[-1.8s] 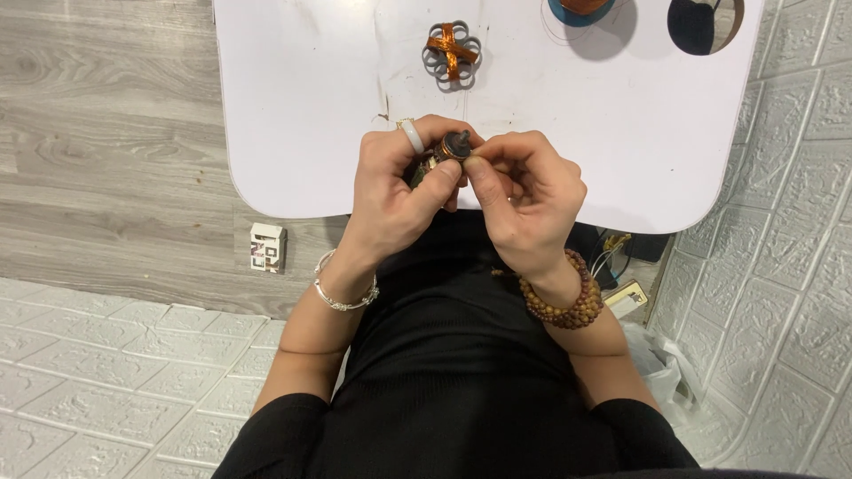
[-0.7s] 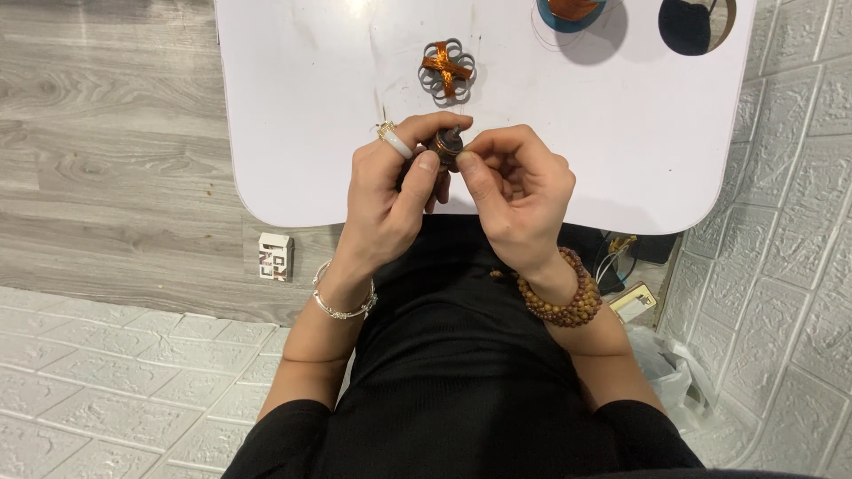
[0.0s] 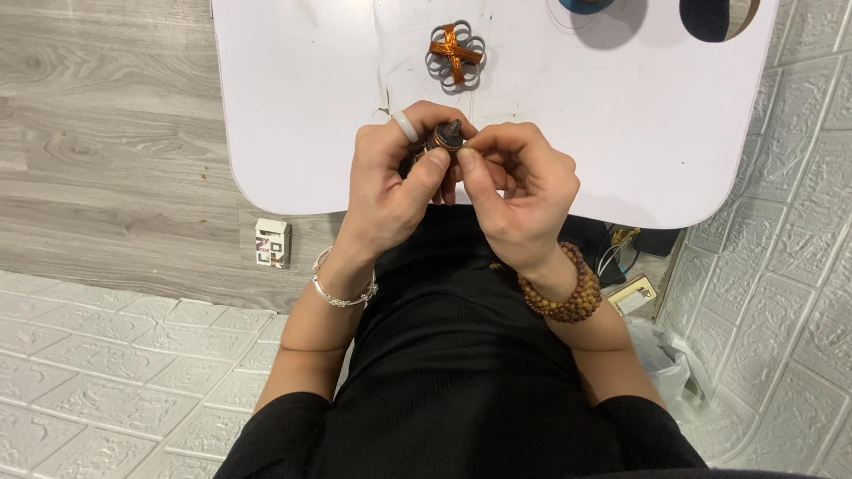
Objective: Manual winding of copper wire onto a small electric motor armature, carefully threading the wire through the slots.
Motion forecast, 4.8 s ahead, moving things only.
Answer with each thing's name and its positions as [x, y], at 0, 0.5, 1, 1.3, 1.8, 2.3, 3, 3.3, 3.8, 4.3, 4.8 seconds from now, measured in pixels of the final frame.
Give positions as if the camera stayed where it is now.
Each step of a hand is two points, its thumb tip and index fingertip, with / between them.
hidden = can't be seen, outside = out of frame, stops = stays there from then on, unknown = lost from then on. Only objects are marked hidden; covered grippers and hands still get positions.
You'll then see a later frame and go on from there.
small dark bottle-shaped armature with copper winding: [443, 141] [446, 143] [441, 149] [442, 151] [444, 151] [447, 156] [442, 169] [454, 153] [442, 154] [433, 163] [432, 164]
gray flower-shaped holder wrapped with copper wire: [455, 55] [455, 55] [455, 55] [459, 63] [454, 63] [454, 68] [457, 83] [461, 83] [451, 82] [442, 92] [444, 92]
left hand: [448, 150]/[472, 133] [447, 156]/[473, 136] [451, 161]/[468, 146] [445, 167]/[475, 137] [445, 161]/[478, 137] [442, 161]/[479, 142] [448, 181]/[478, 128] [449, 161]/[465, 107] [441, 160]/[465, 114] [441, 167]/[466, 137] [446, 177]/[476, 140]
right hand: [462, 148]/[463, 148] [463, 149]/[466, 149] [463, 152]/[466, 152] [465, 154]/[468, 154] [468, 154]/[471, 154] [470, 158]/[475, 158] [471, 168]/[477, 168] [469, 159]/[475, 159] [467, 156]/[470, 159] [463, 162]/[468, 162] [469, 166]/[477, 163]

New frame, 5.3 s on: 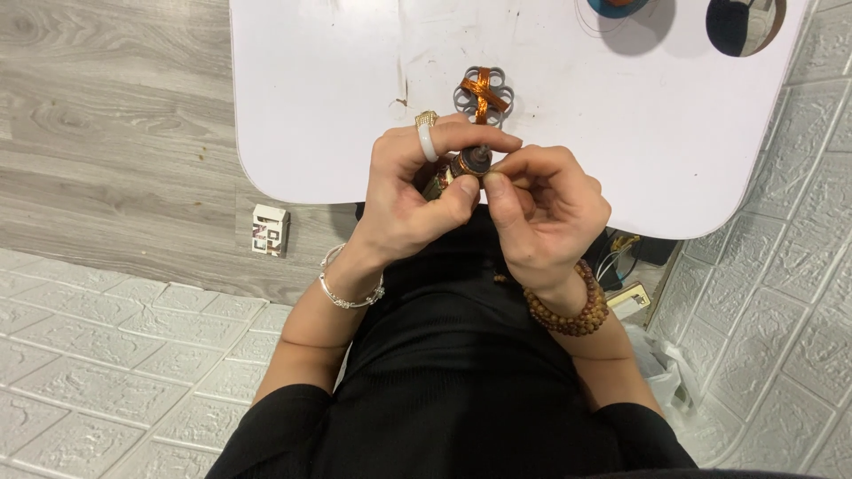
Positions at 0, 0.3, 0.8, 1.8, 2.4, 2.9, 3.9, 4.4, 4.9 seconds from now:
small dark bottle-shaped armature with copper winding: [466, 165] [475, 162] [490, 150] [486, 165] [500, 166] [509, 160] [490, 164] [495, 161] [488, 160]
gray flower-shaped holder wrapped with copper wire: [483, 96] [490, 97] [499, 98] [490, 105] [503, 122] [507, 123] [499, 127] stops
left hand: [478, 179]/[510, 145] [485, 171]/[520, 134] [477, 144]/[505, 103] [503, 179]/[531, 119] [511, 183]/[539, 123] [499, 165]/[530, 130] [493, 170]/[525, 149] [504, 179]/[527, 118] [489, 165]/[517, 141]
right hand: [494, 173]/[501, 170] [498, 170]/[505, 168] [498, 157]/[508, 158] [513, 168]/[520, 168] [520, 173]/[528, 176] [518, 172]/[527, 172] [505, 175]/[516, 176] stops

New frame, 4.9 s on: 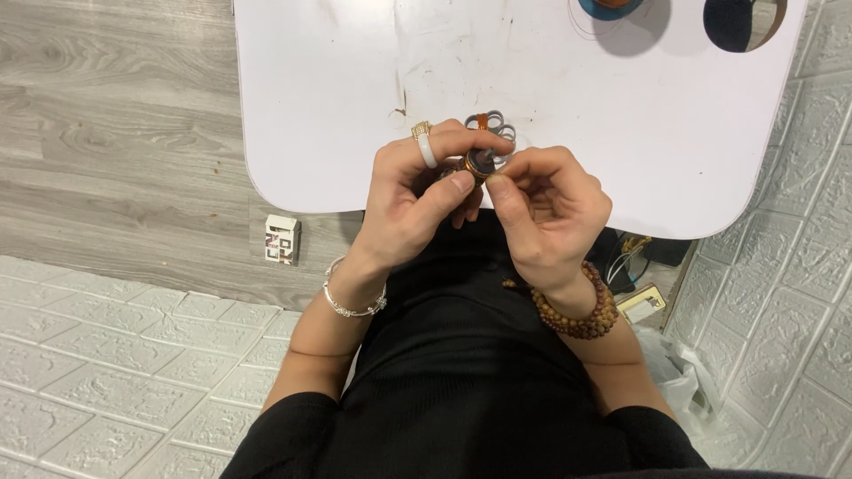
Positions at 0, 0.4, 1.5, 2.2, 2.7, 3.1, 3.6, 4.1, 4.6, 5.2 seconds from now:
small dark bottle-shaped armature with copper winding: [474, 165] [470, 166] [476, 167] [488, 178] [486, 171] [483, 170] [498, 163] [489, 167] stops
gray flower-shaped holder wrapped with copper wire: [489, 136] [485, 139] [492, 146] [487, 233] [486, 228] [497, 201] [509, 170] [507, 170] [501, 172] [500, 165]
left hand: [475, 170]/[503, 145] [468, 173]/[492, 154] [476, 175]/[508, 149] [491, 189]/[531, 159] [493, 180]/[532, 154] [487, 186]/[524, 155] [486, 176]/[523, 124] [482, 172]/[519, 140] [476, 170]/[518, 146] [485, 183]/[518, 154]
right hand: [494, 175]/[504, 175] [494, 174]/[504, 171] [492, 172]/[496, 172] [496, 196]/[498, 195] [495, 182]/[500, 181] [502, 178]/[506, 181] [508, 171]/[513, 171] [502, 176]/[514, 176] [504, 179]/[515, 179] [505, 185]/[514, 184]

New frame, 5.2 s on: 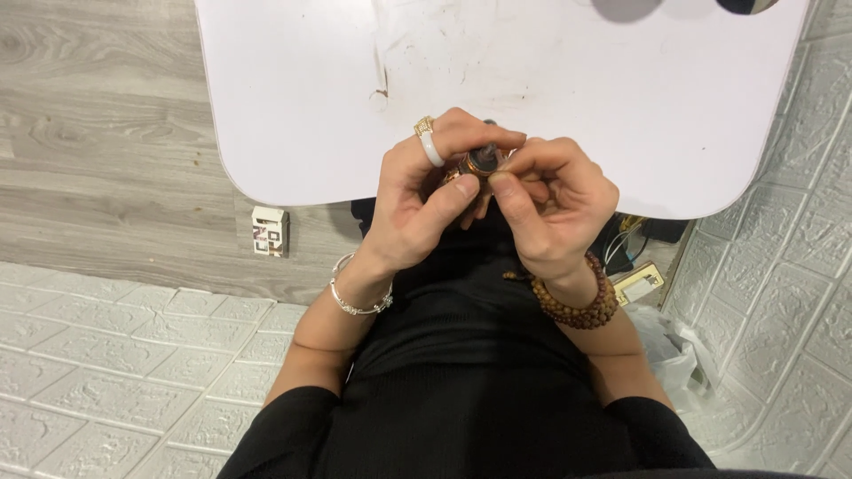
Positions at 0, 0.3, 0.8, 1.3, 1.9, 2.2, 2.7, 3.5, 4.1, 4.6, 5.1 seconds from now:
small dark bottle-shaped armature with copper winding: [478, 162] [483, 148] [477, 149] [478, 150] [482, 147] [491, 127] [474, 142] [477, 150] [471, 159] [478, 145] [478, 140]
gray flower-shaped holder wrapped with copper wire: [493, 150] [496, 160] hidden hidden hidden [492, 164] [494, 161] [498, 155] [492, 164] [491, 167] [490, 170]
left hand: [476, 173]/[511, 139] [479, 159]/[510, 108] [477, 154]/[508, 131] [483, 160]/[507, 133] [487, 160]/[515, 124] [487, 139]/[508, 75] [476, 147]/[508, 117] [473, 161]/[511, 120] [484, 171]/[519, 135] [485, 165]/[505, 90] [469, 146]/[497, 102]
right hand: [498, 172]/[508, 171] [502, 157]/[510, 159] [494, 160]/[504, 162] [495, 160]/[506, 163] [501, 155]/[513, 157] [502, 140]/[513, 140] [486, 152]/[499, 158] [489, 160]/[501, 161] [493, 167]/[503, 169] [497, 154]/[504, 153] [493, 147]/[502, 152]

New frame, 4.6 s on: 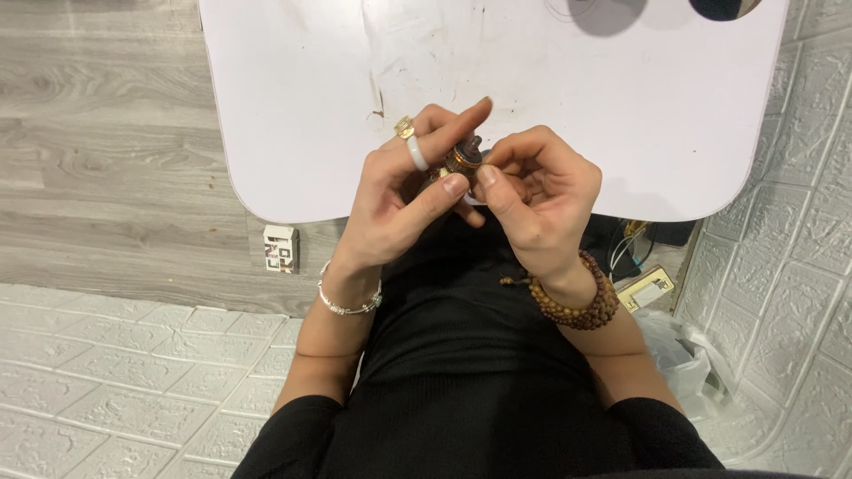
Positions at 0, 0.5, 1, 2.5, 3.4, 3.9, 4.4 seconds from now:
gray flower-shaped holder wrapped with copper wire: [478, 179] [476, 182] [474, 182] hidden hidden [475, 198] [475, 200]
left hand: [468, 178]/[483, 108] [454, 161]/[478, 119] [468, 177]/[486, 127] [458, 171]/[482, 128] [453, 168]/[484, 138] [457, 169]/[478, 120] [449, 165]/[466, 144]
right hand: [482, 167]/[489, 166] [478, 160]/[488, 165] [482, 164]/[488, 168] [481, 169]/[487, 170] [472, 169]/[482, 174] [479, 166]/[489, 170] [462, 171]/[468, 170]

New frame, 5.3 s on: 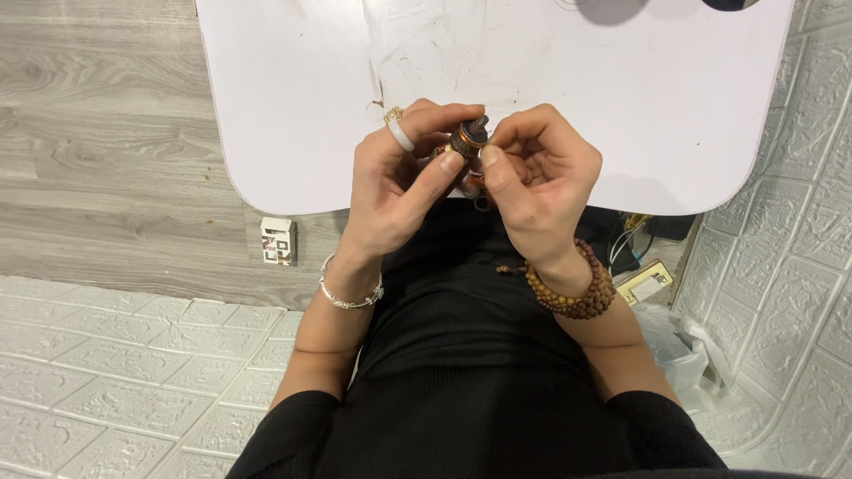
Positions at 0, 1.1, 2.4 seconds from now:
small dark bottle-shaped armature with copper winding: [465, 142] [466, 138] [432, 138]
left hand: [463, 156]/[479, 111] [451, 139]/[485, 105] [450, 139]/[463, 125]
right hand: [481, 145]/[486, 144] [475, 146]/[480, 149] [447, 148]/[450, 142]

